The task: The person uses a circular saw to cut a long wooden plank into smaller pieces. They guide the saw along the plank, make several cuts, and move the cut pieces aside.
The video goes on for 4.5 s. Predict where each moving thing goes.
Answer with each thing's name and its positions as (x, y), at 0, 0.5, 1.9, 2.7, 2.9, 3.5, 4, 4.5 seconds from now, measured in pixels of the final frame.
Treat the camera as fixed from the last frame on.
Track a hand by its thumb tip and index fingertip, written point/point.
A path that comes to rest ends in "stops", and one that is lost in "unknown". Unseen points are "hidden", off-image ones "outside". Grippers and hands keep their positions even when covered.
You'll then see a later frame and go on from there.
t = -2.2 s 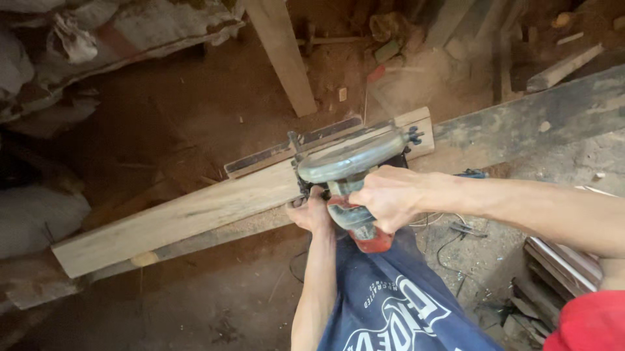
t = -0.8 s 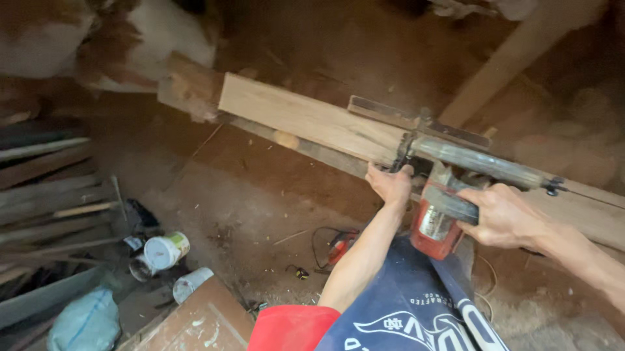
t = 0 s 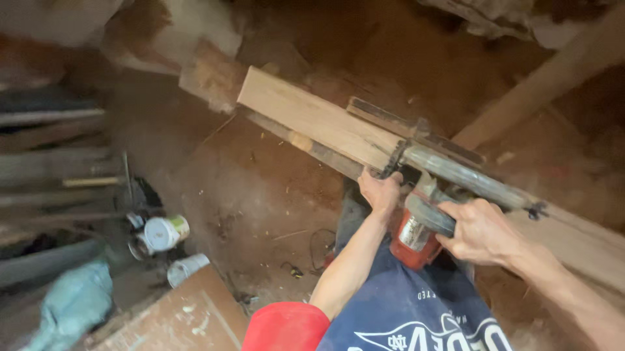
circular saw with edge guide: (441, 189) (431, 184) (414, 178) (409, 196) (411, 193) (406, 185) (391, 186) (375, 187)
left hand: (398, 175)/(367, 165) (389, 179)/(376, 175) (371, 162)/(351, 160) (371, 178)/(336, 168) (369, 179)/(336, 171) (364, 176)/(331, 172) (351, 177)/(323, 174) (341, 178)/(315, 181)
right hand: (438, 237)/(433, 214) (441, 229)/(432, 214) (413, 222)/(408, 196) (400, 242)/(397, 211) (403, 239)/(399, 212) (405, 231)/(399, 207) (391, 234)/(390, 221) (379, 237)/(377, 223)

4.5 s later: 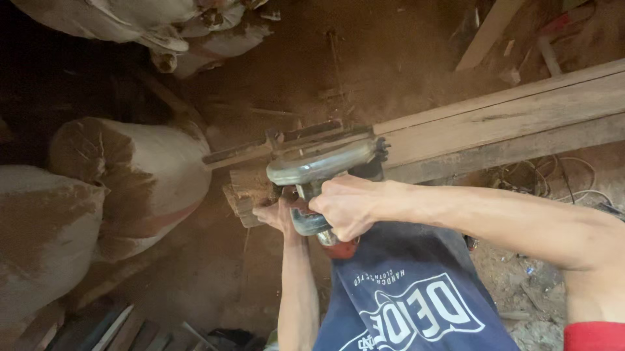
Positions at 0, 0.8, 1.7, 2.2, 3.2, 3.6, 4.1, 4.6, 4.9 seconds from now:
circular saw with edge guide: (320, 177) (321, 169) (354, 141) (344, 158) (364, 163) (366, 171) stops
left hand: (291, 182)/(270, 196) (284, 176)/(257, 180) (319, 152)/(319, 154) (305, 174)/(316, 173) (318, 179)/(329, 177) (319, 185)/(329, 186) (318, 184)/(327, 190) (324, 188)/(332, 192) (321, 185)/(325, 186)
right hand: (336, 230)/(330, 216) (340, 226)/(315, 208) (350, 210)/(329, 189) (346, 219)/(322, 194) (359, 224)/(326, 191) (360, 229)/(333, 197) (361, 224)/(334, 196) (362, 227)/(337, 201) (364, 227)/(338, 199)

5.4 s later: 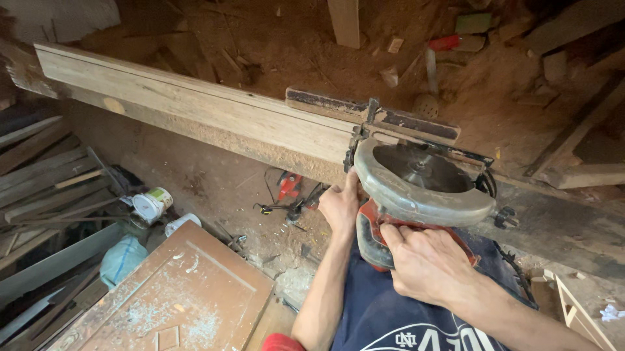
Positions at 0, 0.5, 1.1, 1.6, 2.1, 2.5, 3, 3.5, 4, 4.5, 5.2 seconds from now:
circular saw with edge guide: (417, 198) (411, 198) (409, 193) (401, 188) (400, 190) (378, 182) (376, 174) (379, 179) (389, 196) (391, 192) (387, 190)
left hand: (355, 173)/(354, 191) (351, 183)/(348, 180) (349, 160)/(321, 159) (343, 158)/(318, 161) (348, 160)/(318, 158) (334, 157)/(305, 156) (330, 156)/(303, 153) (336, 160)/(311, 155) (349, 176)/(337, 183) (346, 172)/(342, 182) (335, 178)/(339, 170)
right hand: (401, 260)/(387, 227) (396, 260)/(384, 230) (396, 258)/(381, 221) (392, 253)/(374, 220) (394, 251)/(385, 228) (389, 263)/(385, 244) (395, 263)/(388, 242) (371, 243)/(366, 219) (363, 257)/(366, 223) (362, 258)/(366, 229) (370, 261)/(357, 223)

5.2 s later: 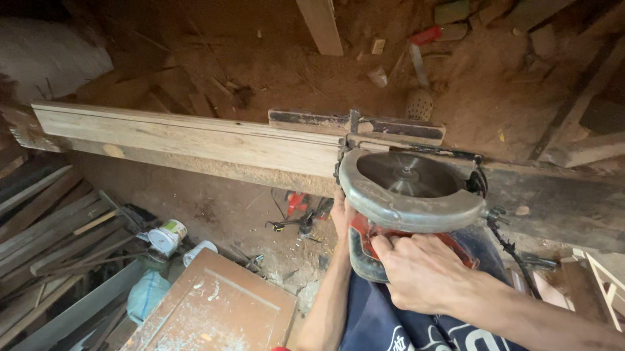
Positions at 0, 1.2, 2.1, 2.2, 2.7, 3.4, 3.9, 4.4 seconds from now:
circular saw with edge guide: (406, 203) (414, 207) (404, 209) (403, 208) (401, 208) (395, 207) (393, 208) (377, 196)
left hand: (350, 193)/(354, 184) (358, 189)/(351, 185) (346, 194)/(342, 180) (347, 190)/(329, 180) (342, 178)/(312, 172) (344, 183)/(309, 178) (341, 182)/(309, 174) (332, 174)/(304, 170)
right hand: (400, 275)/(381, 237) (397, 278)/(383, 240) (394, 276)/(376, 237) (396, 275)/(377, 237) (395, 276)/(381, 244) (377, 274)/(376, 245) (373, 272)/(371, 240) (370, 262)/(366, 236)

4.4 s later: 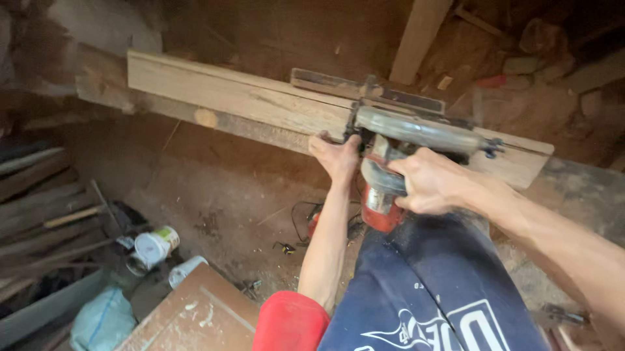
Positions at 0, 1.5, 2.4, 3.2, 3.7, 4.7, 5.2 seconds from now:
circular saw with edge guide: (402, 148) (375, 146) (365, 153) (361, 143) (346, 139) (353, 146) (341, 126)
left hand: (353, 137)/(324, 133) (340, 133)/(313, 147) (316, 138)/(313, 146) (315, 127)/(295, 131) (309, 137)/(281, 139) (301, 129)/(279, 134) (299, 130)/(290, 141)
right hand: (399, 204)/(394, 179) (351, 179)/(351, 149) (343, 201)/(324, 159) (327, 190)/(327, 154) (324, 185)/(324, 165) (317, 195)/(311, 155) (316, 180)/(323, 149)

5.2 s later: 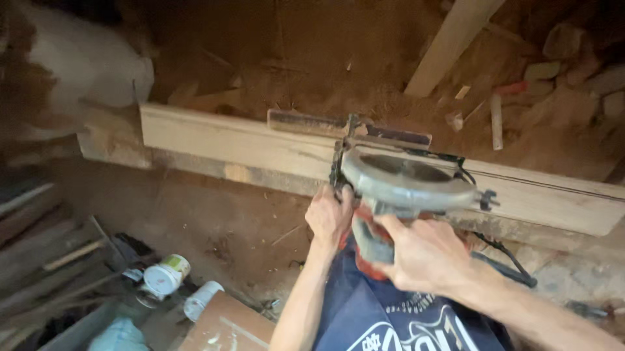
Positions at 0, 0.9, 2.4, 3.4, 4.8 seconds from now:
circular saw with edge guide: (402, 195) (418, 186) (414, 179) (409, 180) (400, 186)
left hand: (348, 187)/(336, 196) (351, 169)/(353, 168) (360, 170)/(350, 166) (352, 151)/(321, 152) (340, 162)/(305, 158)
right hand: (379, 266)/(385, 225) (389, 244)/(387, 216) (385, 227)/(378, 201) (388, 229)/(382, 211) (389, 241)/(375, 216)

